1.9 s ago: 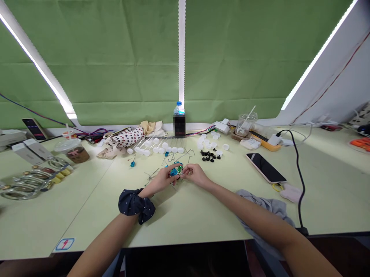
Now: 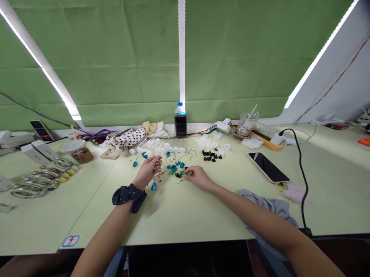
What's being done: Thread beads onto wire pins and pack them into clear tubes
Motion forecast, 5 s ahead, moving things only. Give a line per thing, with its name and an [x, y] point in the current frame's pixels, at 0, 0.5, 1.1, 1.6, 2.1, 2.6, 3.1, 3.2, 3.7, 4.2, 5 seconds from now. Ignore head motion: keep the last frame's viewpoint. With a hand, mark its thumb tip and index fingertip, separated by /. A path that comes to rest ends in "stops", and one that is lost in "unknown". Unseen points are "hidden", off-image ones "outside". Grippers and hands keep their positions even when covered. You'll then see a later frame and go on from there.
wire pin with blue bead: [154, 186] [145, 165] [165, 160] [167, 158] [172, 185] [173, 192] [161, 182] [160, 173] [158, 170] stops
wire pin with blue bead: hidden [174, 173] [181, 168] [180, 165] [180, 171] [182, 180] [180, 182] [181, 174] [182, 168] stops
left hand: [161, 156]/[162, 159] [156, 156]/[160, 159] [177, 165]/[176, 172] [175, 166]/[176, 170] [172, 172]/[179, 172] [177, 178]/[183, 181] [177, 177]/[179, 181] [177, 173]/[178, 177] [179, 170]/[179, 175] stops
right hand: [184, 176]/[184, 176] [176, 178]/[177, 178] [182, 169]/[181, 169] [185, 167]/[187, 171] [184, 170]/[184, 171] [186, 177]/[185, 179] [183, 176]/[182, 177] [184, 172]/[182, 173] [184, 175]/[183, 177] [183, 171]/[183, 175] [181, 176]/[182, 170]

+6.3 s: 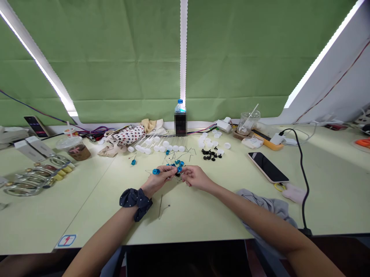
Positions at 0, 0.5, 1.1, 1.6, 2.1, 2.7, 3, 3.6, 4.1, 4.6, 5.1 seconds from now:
wire pin with blue bead: [156, 172] [158, 172] [161, 172] [161, 170] [165, 167] [157, 166] [172, 175] [181, 165] [179, 160] [182, 165] [184, 165]
left hand: [178, 170]/[177, 175] [180, 170]/[180, 174] [180, 169]/[178, 176] [181, 169]/[175, 179] [176, 166]/[172, 171] [170, 164]/[172, 169] [176, 175]/[175, 175] [178, 169]/[181, 174] [175, 168]/[173, 171] [178, 170]/[176, 177] [181, 170]/[180, 178]
right hand: [181, 176]/[179, 173] [179, 177]/[185, 177] [180, 177]/[181, 178] [179, 177]/[185, 177] [182, 178]/[185, 179] [182, 174]/[181, 173] [176, 181]/[170, 173] [185, 165]/[183, 164] [183, 168]/[179, 166] [183, 173]/[181, 175] [182, 173]/[186, 175]

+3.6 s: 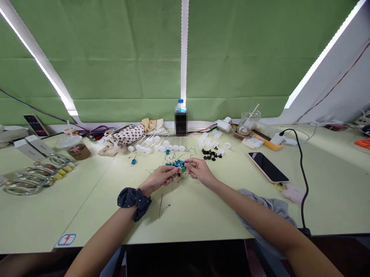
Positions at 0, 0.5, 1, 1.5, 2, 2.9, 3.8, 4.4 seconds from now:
wire pin with blue bead: [182, 165] [180, 160] [182, 165] [184, 165] [181, 164] [183, 165] [190, 166] [189, 168]
left hand: [179, 169]/[181, 174] [176, 167]/[173, 170] [178, 170]/[176, 176] [181, 170]/[180, 178] [179, 168]/[174, 180] [181, 172]/[174, 183] [174, 170]/[170, 179] [163, 187]/[158, 171]
right hand: [185, 164]/[183, 163] [184, 167]/[179, 166] [183, 172]/[182, 175] [183, 173]/[186, 175] [184, 173]/[181, 172] [183, 175]/[185, 175] stops

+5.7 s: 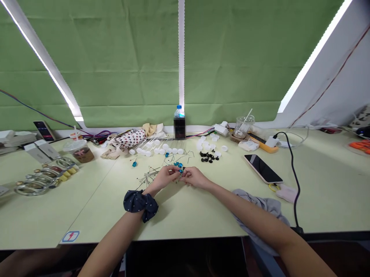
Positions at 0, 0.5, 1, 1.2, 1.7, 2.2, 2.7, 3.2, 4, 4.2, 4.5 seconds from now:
wire pin with blue bead: [134, 164] [134, 164] [134, 164] [134, 164] [134, 164] [134, 164] [134, 164] [145, 159] [161, 152] [168, 154] [170, 154]
left hand: [181, 173]/[182, 172] [181, 175]/[181, 173] [181, 174]/[180, 173] [181, 174]/[180, 174] [180, 171]/[178, 171] [168, 168]/[170, 166] [165, 163]/[165, 160] unknown
right hand: [179, 180]/[183, 180] [182, 182]/[185, 181] [181, 181]/[181, 181] [182, 181]/[182, 183] [180, 179]/[181, 177] [188, 176]/[188, 180] [189, 180]/[186, 183] stops

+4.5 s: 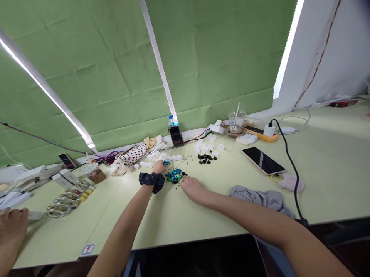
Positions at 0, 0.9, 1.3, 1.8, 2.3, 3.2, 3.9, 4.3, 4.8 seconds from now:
wire pin with blue bead: [166, 163] [149, 179] [146, 183] [150, 184] [150, 184] [152, 183] [154, 183] stops
wire pin with blue bead: [166, 166] [164, 172] [167, 175] [169, 178] [172, 177] [171, 177] [172, 179] stops
left hand: [169, 160]/[168, 157] [165, 177]/[168, 176] [166, 180]/[167, 178] [168, 183]/[170, 186] unknown
right hand: [189, 186]/[185, 188] [178, 173]/[176, 175] [172, 178]/[173, 180] [172, 182]/[174, 184] [177, 182]/[176, 183] [176, 182]/[175, 183] [175, 185]/[178, 184] [176, 185]/[177, 184] [175, 187]/[180, 185]

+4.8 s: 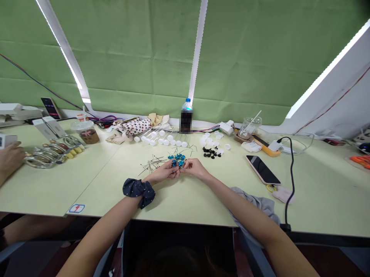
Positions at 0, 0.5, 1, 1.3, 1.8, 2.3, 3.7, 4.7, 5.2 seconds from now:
wire pin with blue bead: [174, 163] [173, 164] [171, 162] [174, 163] [178, 162] [177, 160] [181, 161] [182, 164] [182, 165]
left hand: [181, 167]/[179, 168] [179, 166]/[176, 167] [178, 165]/[179, 167] [178, 168]/[178, 168] [178, 164]/[180, 163] [175, 162]/[174, 163] [179, 164]/[176, 166] [181, 167]/[178, 168] [181, 167]/[178, 168]

